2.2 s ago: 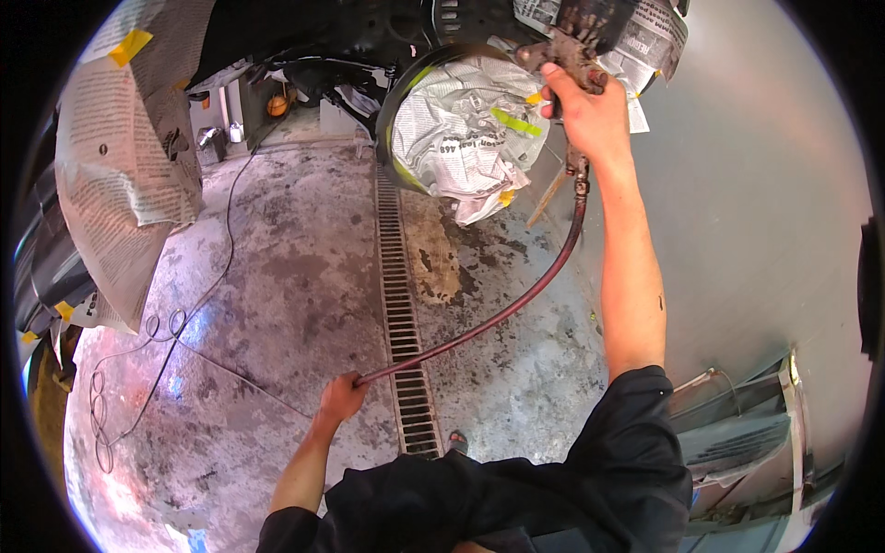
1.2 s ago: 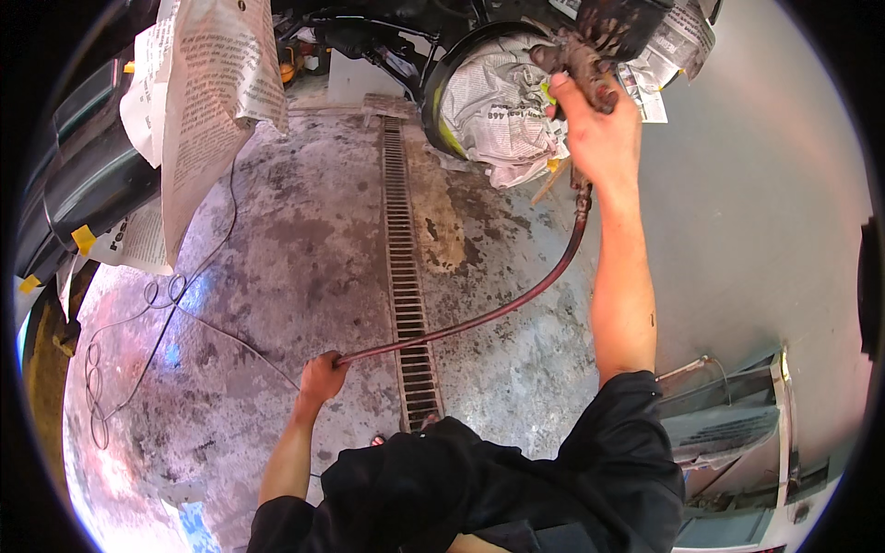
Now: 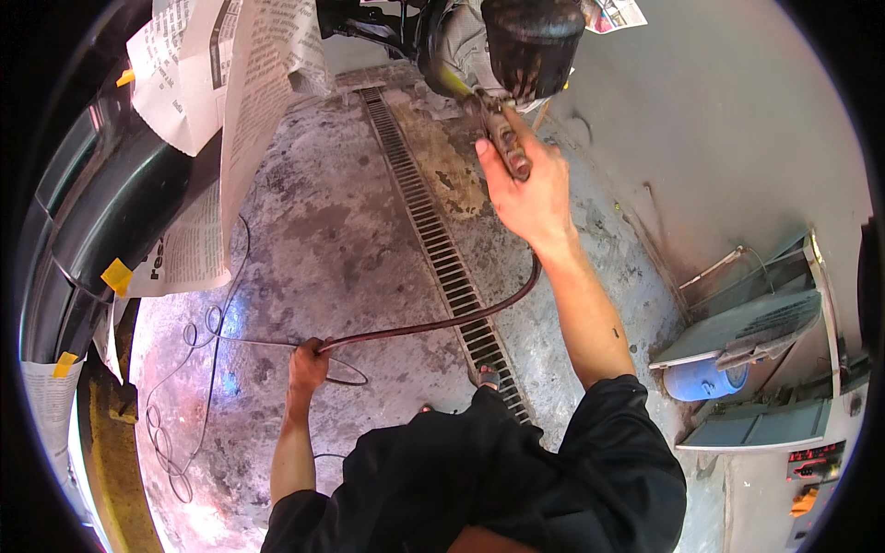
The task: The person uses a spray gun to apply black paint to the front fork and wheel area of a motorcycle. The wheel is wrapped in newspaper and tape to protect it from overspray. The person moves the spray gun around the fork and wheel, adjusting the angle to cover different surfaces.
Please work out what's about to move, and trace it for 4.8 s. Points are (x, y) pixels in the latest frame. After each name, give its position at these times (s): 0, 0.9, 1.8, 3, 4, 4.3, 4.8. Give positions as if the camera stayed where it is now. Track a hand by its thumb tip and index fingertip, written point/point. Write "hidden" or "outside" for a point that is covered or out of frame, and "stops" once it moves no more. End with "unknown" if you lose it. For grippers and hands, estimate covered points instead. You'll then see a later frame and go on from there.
spray gun with black paint cup: (506, 108) (485, 125) (584, 81) (610, 17) (588, 64) (586, 93) (594, 97)
red air hose: (442, 324) (411, 323) (459, 307) (522, 191) (580, 118) (589, 133) (601, 156)
left hand: (331, 340)/(321, 352) (306, 353)/(299, 358) (344, 330)/(338, 329) (444, 234)/(434, 239) (513, 203)/(489, 182) (589, 127)/(557, 93) (613, 94)/(584, 64)
right hand: (486, 144)/(505, 109) (464, 159)/(483, 130) (565, 115)/(567, 90) (595, 27)/(606, 18) (579, 77)/(584, 66) (576, 107)/(582, 94) (580, 124)/(582, 110)

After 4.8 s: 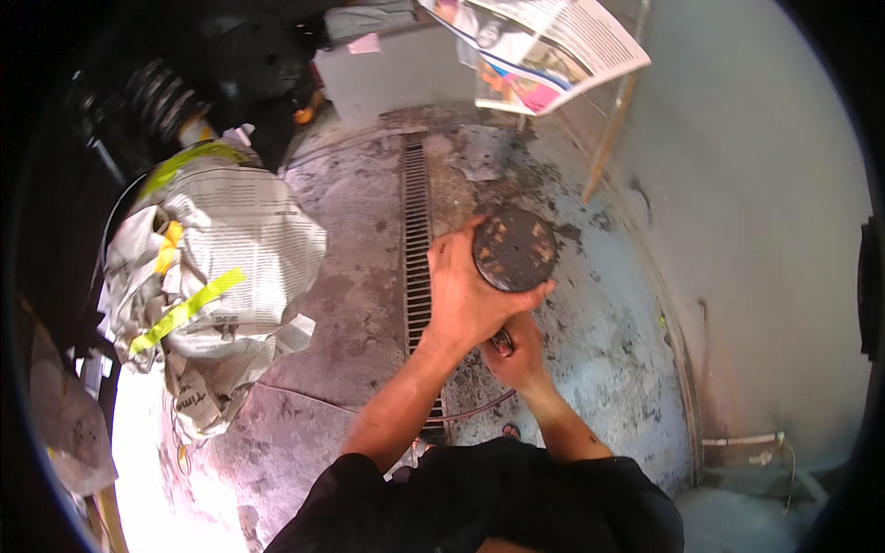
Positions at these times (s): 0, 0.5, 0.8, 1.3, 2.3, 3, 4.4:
spray gun with black paint cup: (509, 283) (490, 273) (489, 251) (468, 254) (451, 181) (458, 173) (472, 162)
red air hose: (477, 411) (458, 362) (455, 356) (437, 375) (426, 306) (451, 295) (476, 234)
left hand: (543, 287)/(478, 217) (528, 231)/(468, 197) (522, 193)/(474, 177) (485, 179)/(413, 159) (402, 297)/(364, 263) (468, 340)/(453, 317) (391, 301)/(404, 306)
right hand: (482, 328)/(491, 304) (481, 329)/(492, 294) (488, 325)/(494, 284) (466, 324)/(478, 283) (435, 216)/(453, 189) (444, 187)/(462, 162) (451, 172)/(471, 154)

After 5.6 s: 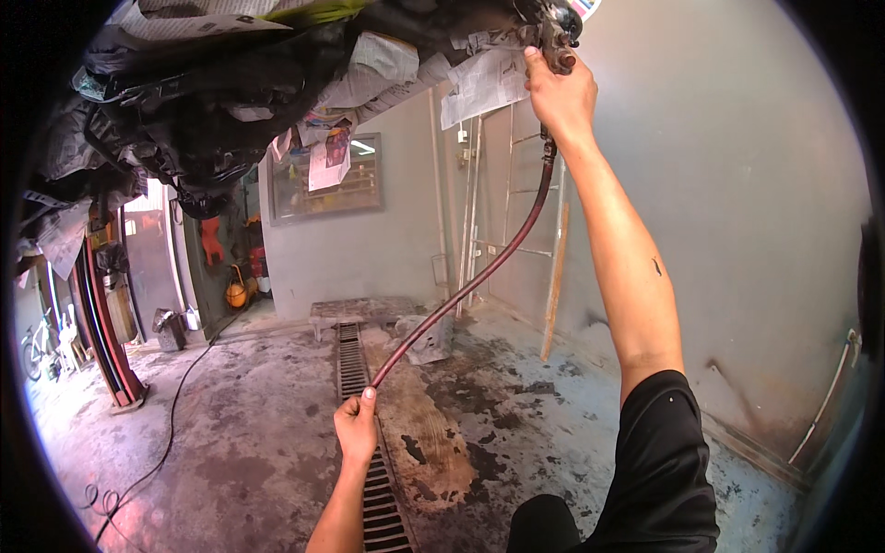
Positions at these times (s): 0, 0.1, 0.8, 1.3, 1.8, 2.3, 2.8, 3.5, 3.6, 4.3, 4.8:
spray gun with black paint cup: (556, 35) (554, 34) (535, 34) (526, 25) (515, 37) (536, 40) (497, 44) (493, 79) (504, 80) stops
red air hose: (473, 283) (469, 281) (466, 286) (450, 274) (441, 273) (446, 281) (415, 256) (412, 247) (422, 243) (423, 239) (413, 236)
left hand: (370, 386)/(366, 419) (365, 391)/(362, 422) (366, 388)/(359, 422) (331, 371)/(330, 406) (319, 364)/(314, 401) (321, 373)/(313, 410) (315, 351)/(312, 387) (331, 338)/(324, 376) (344, 331)/(336, 369) (354, 332)/(346, 369) (344, 340)/(342, 378)
right hand: (526, 49)/(535, 57) (526, 47)/(531, 60) (512, 51)/(530, 42) (502, 43)/(511, 47) (494, 58)/(511, 45) (510, 60)/(522, 50) (474, 63)/(493, 47) (474, 89)/(476, 93) (484, 89)/(487, 91) (488, 88)/(493, 87) (486, 87)/(479, 93)

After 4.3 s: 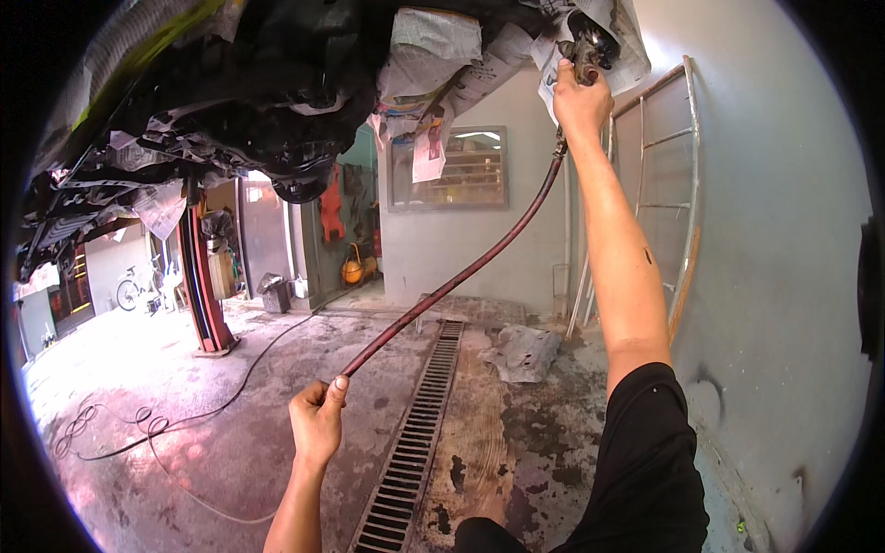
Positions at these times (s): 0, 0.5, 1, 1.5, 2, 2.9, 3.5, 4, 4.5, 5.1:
spray gun with black paint cup: (588, 53) (582, 52) (589, 51) (579, 41) (566, 24) (561, 33) (564, 49) (558, 45) (546, 32) (562, 42)
red air hose: (467, 272) (456, 267) (453, 259) (440, 261) (423, 257) (403, 259) (413, 268) (414, 269) (414, 267) (422, 264)
left hand: (344, 377)/(336, 410) (334, 382)/(330, 417) (335, 382)/(330, 417) (327, 387)/(322, 421) (315, 391)/(314, 424) (305, 396)/(303, 430) (311, 395)/(304, 430) (312, 398)/(306, 433) (312, 395)/(305, 429) (320, 391)/(312, 426)
right hand: (563, 63)/(575, 63) (559, 60)/(554, 71) (563, 57)/(567, 66) (551, 44)/(552, 52) (542, 30)/(541, 44) (539, 35)/(532, 45) (540, 57)/(537, 68) (532, 54)/(530, 68) (525, 44)/(521, 59) (537, 52)/(536, 64)

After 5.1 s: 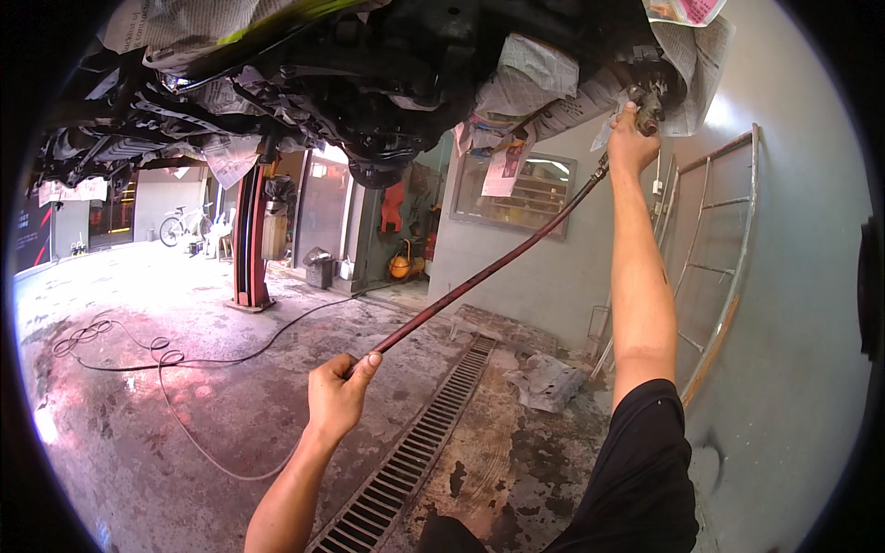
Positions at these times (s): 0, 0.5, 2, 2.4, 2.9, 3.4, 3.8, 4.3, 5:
spray gun with black paint cup: (649, 98) (640, 107) (622, 106) (621, 101) (608, 74) (619, 60) (615, 66) (603, 49) (599, 43)
red air hose: (498, 265) (503, 284) (492, 295) (474, 288) (460, 279) (456, 266) (466, 276) (457, 279) (427, 313)
left hand: (377, 355)/(355, 386) (383, 363)/(361, 393) (376, 372)/(357, 401) (357, 372)/(341, 403) (339, 370)/(323, 402) (338, 367)/(322, 399) (339, 369)/(326, 399) (338, 381)/(329, 410) (328, 398)/(319, 423)
right hand: (626, 103)/(624, 113) (621, 117)/(616, 128) (598, 117)/(595, 124) (593, 115)/(599, 119) (578, 88)/(589, 88) (588, 68)/(613, 64) (585, 79)/(610, 75) (570, 62)/(601, 55) (566, 64)/(598, 59)

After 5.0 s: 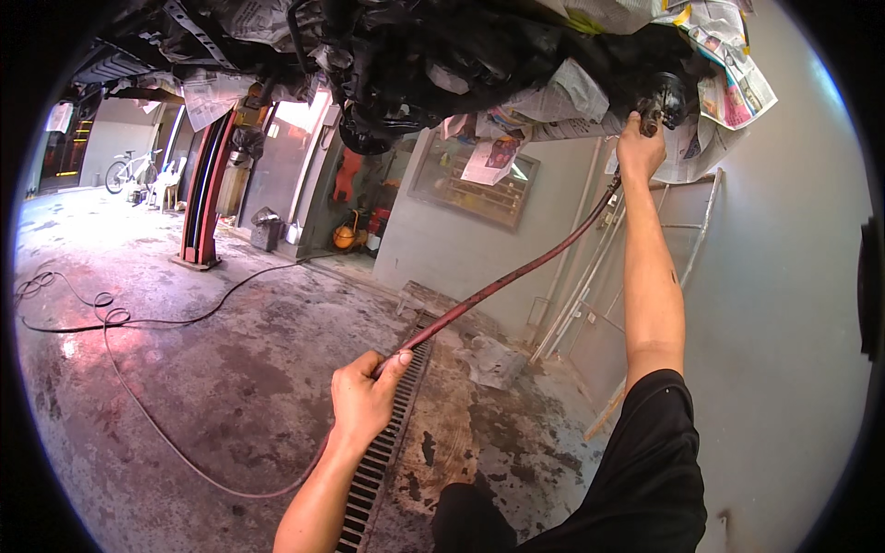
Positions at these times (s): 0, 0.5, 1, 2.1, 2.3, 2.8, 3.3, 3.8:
spray gun with black paint cup: (657, 106) (660, 112) (641, 98) (634, 109) (628, 105) (625, 109) (644, 136) (614, 130)
red air hose: (519, 274) (524, 261) (516, 256) (508, 253) (494, 253) (498, 258) (519, 258) (487, 268)
left hand: (405, 354)/(381, 383) (404, 344)/(377, 378) (405, 337)/(374, 371) (401, 343)/(377, 378) (389, 346)/(367, 382) (395, 344)/(364, 381) (414, 340)/(384, 374) (389, 353)/(359, 388)
right hand: (631, 112)/(649, 114) (636, 115)/(645, 119) (623, 100)/(617, 110) (616, 110)/(612, 115) (609, 105)/(604, 110) (609, 106)/(601, 116) (625, 134)/(617, 141) (597, 131)/(588, 135)

